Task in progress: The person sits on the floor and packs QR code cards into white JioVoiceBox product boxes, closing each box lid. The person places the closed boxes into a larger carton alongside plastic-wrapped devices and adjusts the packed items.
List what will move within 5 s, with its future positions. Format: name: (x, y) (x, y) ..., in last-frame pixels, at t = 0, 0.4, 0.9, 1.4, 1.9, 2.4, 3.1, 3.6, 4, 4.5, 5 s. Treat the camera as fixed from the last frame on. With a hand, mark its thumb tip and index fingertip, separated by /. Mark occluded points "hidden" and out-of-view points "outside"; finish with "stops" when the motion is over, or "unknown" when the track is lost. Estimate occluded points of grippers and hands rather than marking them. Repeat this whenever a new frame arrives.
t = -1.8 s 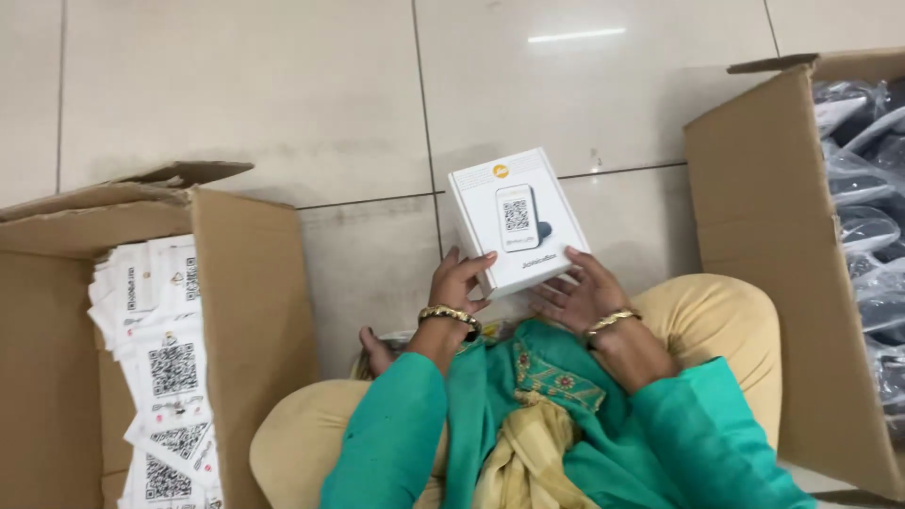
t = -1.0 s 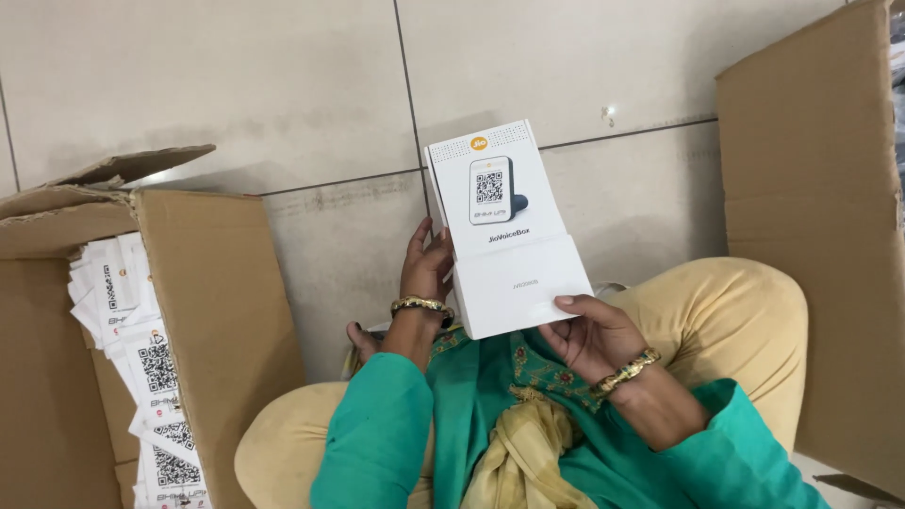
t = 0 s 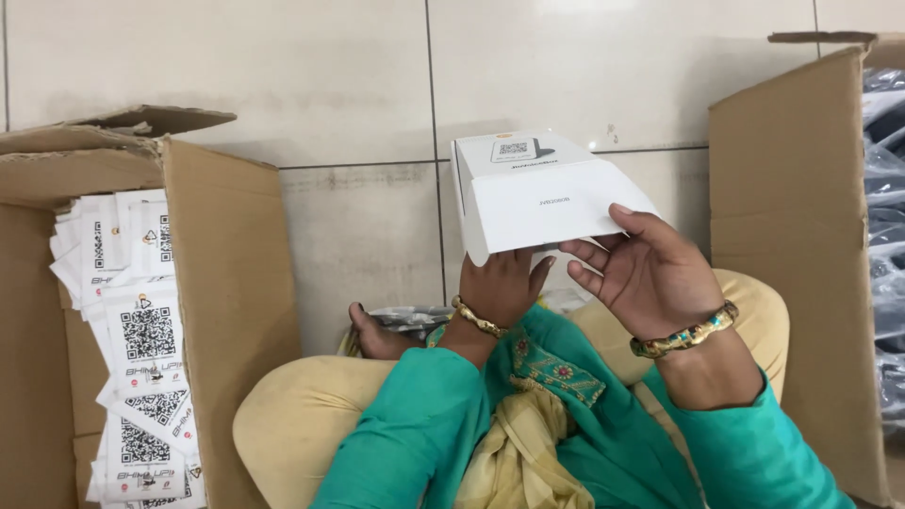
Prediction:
white JioVoiceBox product box: (530, 198) (511, 190) (513, 184) (514, 184) (516, 193) (521, 189) (540, 169) stops
plastic-wrapped QR speaker device: hidden hidden hidden hidden hidden hidden outside outside outside outside (752, 318)
left hand: (552, 265)/(538, 236) (534, 279)/(508, 229) (527, 286)/(514, 266) (527, 292)/(516, 261) (523, 299)/(520, 267) (522, 286)/(515, 270) (587, 294)/(588, 262) outside outside outside/(887, 311) (680, 325)/(674, 299)
right hand: (627, 206)/(585, 200) (599, 133)/(601, 92) (556, 86)/(562, 47) (551, 178)/(570, 150) (529, 226)/(526, 194) (533, 217)/(526, 192) (736, 261)/(747, 229) outside outside outside (797, 374)/(771, 319)

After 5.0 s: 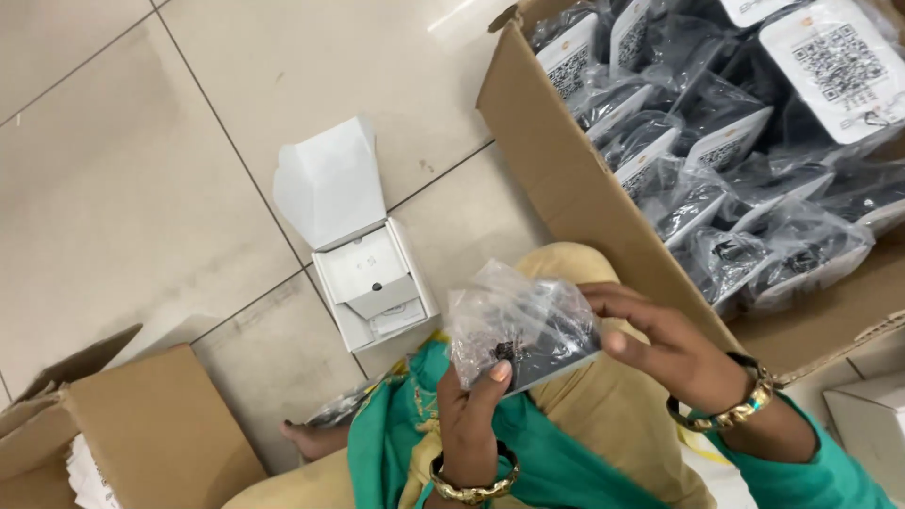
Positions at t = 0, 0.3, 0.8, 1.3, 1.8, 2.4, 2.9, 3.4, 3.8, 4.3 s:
plastic-wrapped QR speaker device: (526, 334) (455, 353) (373, 374) (380, 405) (376, 401) (358, 394) (388, 332) (363, 333) (372, 333) (375, 336)
left hand: (490, 365)/(494, 335) (446, 373)/(448, 343) (360, 369)/(383, 355) (383, 370)/(393, 372) (389, 383)/(371, 381) (365, 356)/(360, 335) (402, 374)/(356, 307) (421, 386)/(368, 316) (427, 382)/(367, 314) (429, 383)/(370, 313)
right hand: (596, 358)/(572, 310) (488, 348)/(486, 317) (420, 326)/(413, 307) (409, 393)/(413, 391) (398, 376)/(384, 349) (388, 318)/(377, 294) (416, 269)/(422, 261) (401, 280)/(408, 248) (446, 349)/(413, 259) (459, 349)/(421, 255)

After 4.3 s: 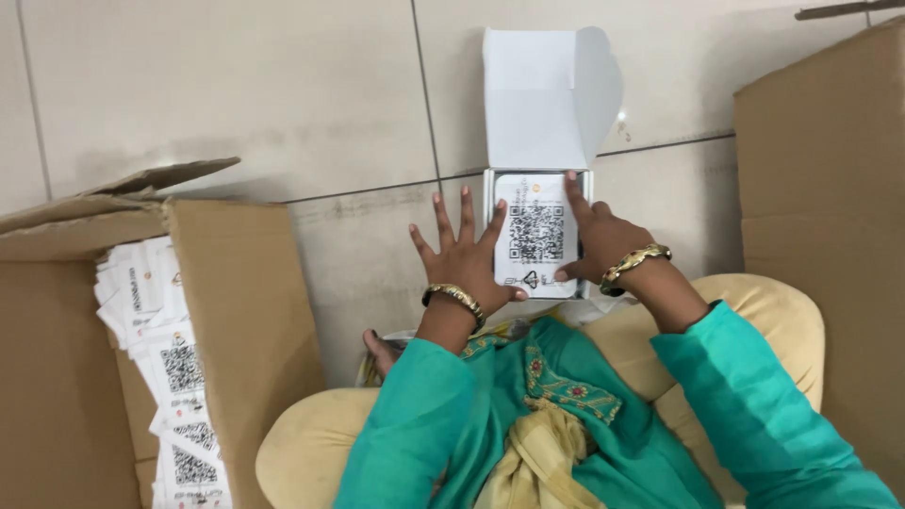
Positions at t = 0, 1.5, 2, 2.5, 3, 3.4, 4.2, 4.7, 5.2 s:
white JioVoiceBox product box: (539, 195) (539, 195) (539, 195) (539, 195) (539, 195) (556, 189) (596, 223) (598, 232) (571, 227)
plastic-wrapped QR speaker device: (536, 235) (340, 373) hidden hidden hidden hidden hidden hidden hidden
QR code card: hidden (87, 336) (517, 214) (541, 220) (541, 228) (539, 227) hidden hidden hidden
left hand: (522, 304)/(496, 204) (117, 405)/(111, 385) (464, 269)/(443, 208) (524, 251)/(523, 204) (543, 275)/(535, 211) (541, 278)/(533, 214) (529, 234)/(525, 150) (537, 253)/(529, 168) (521, 249)/(530, 194)
right hand: (562, 286)/(573, 172) (87, 402)/(50, 341) (544, 233)/(583, 167) (569, 245)/(586, 198) (650, 86)/(617, 122) (656, 126)/(623, 98) (633, 251)/(660, 161) (648, 247)/(665, 166) (609, 237)/(607, 197)

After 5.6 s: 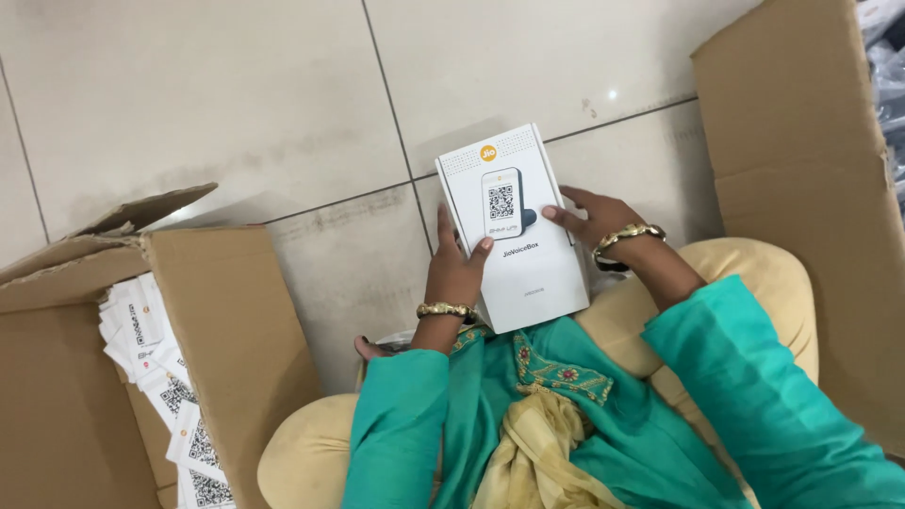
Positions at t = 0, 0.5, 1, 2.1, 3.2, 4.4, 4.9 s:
white JioVoiceBox product box: (509, 223) (501, 226) (501, 228) (485, 206) (487, 194) stops
left hand: (486, 245)/(432, 209) (506, 295)/(487, 279) (506, 299)/(485, 282) (471, 252)/(465, 217) (453, 234)/(445, 232) (461, 250)/(467, 248) (466, 254)/(456, 242)
right hand: (544, 215)/(557, 184) (565, 291)/(559, 251) (564, 293)/(564, 267) (520, 244)/(485, 215) (514, 213)/(538, 193) (552, 227)/(536, 209) (535, 220)/(537, 222)

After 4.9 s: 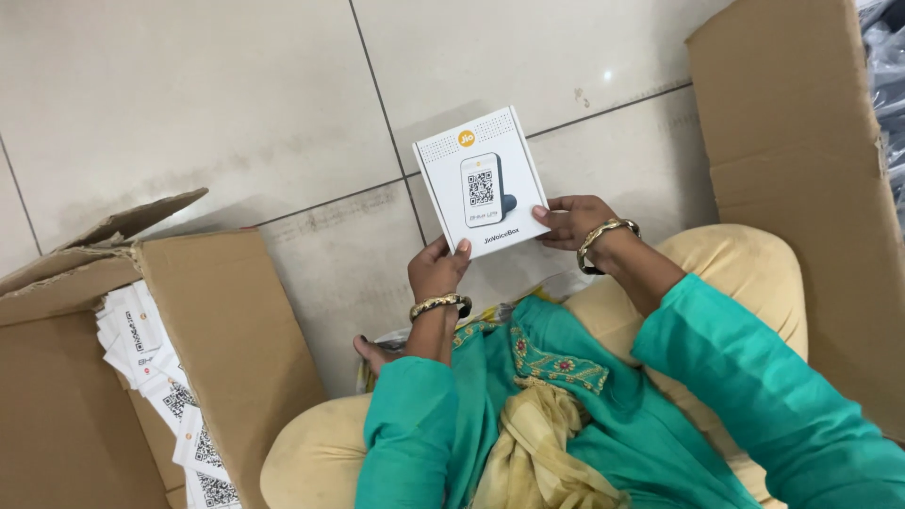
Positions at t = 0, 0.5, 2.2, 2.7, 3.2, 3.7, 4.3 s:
white JioVoiceBox product box: (481, 184) (583, 146) hidden hidden hidden hidden hidden
left hand: (468, 244)/(458, 233) (550, 245)/(540, 204) (634, 428)/(630, 388) outside outside outside outside
right hand: (535, 210)/(538, 212) (658, 245)/(668, 197) unknown

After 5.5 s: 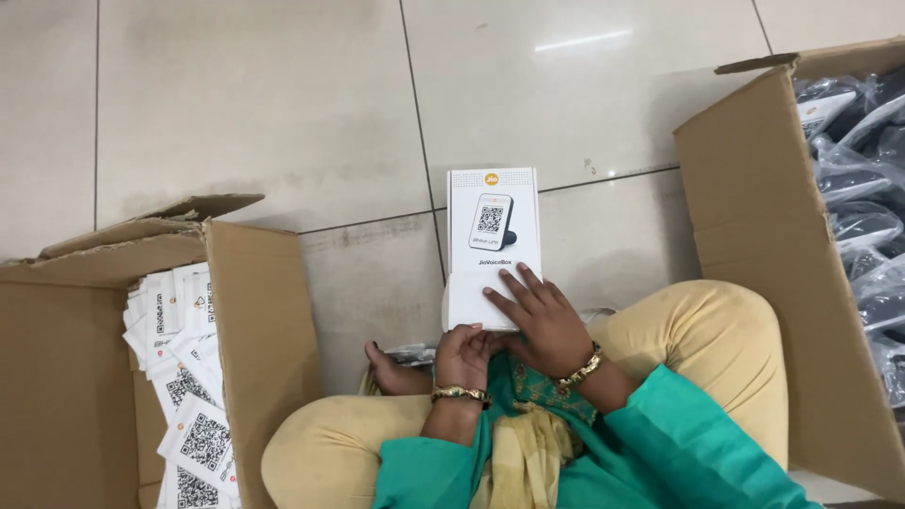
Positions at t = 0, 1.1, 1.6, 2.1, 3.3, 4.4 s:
white JioVoiceBox product box: (492, 243) (486, 230) (501, 229) stops
left hand: (473, 323)/(473, 322) (527, 327)/(507, 308) (522, 328)/(508, 302) (524, 340)/(515, 326) (510, 320)/(503, 320) (625, 302)/(617, 277)
right hand: (501, 350)/(494, 282) (509, 124)/(510, 78) (514, 281)/(495, 237) (515, 241)/(507, 218) (519, 263)/(501, 232) (764, 248)/(764, 222)

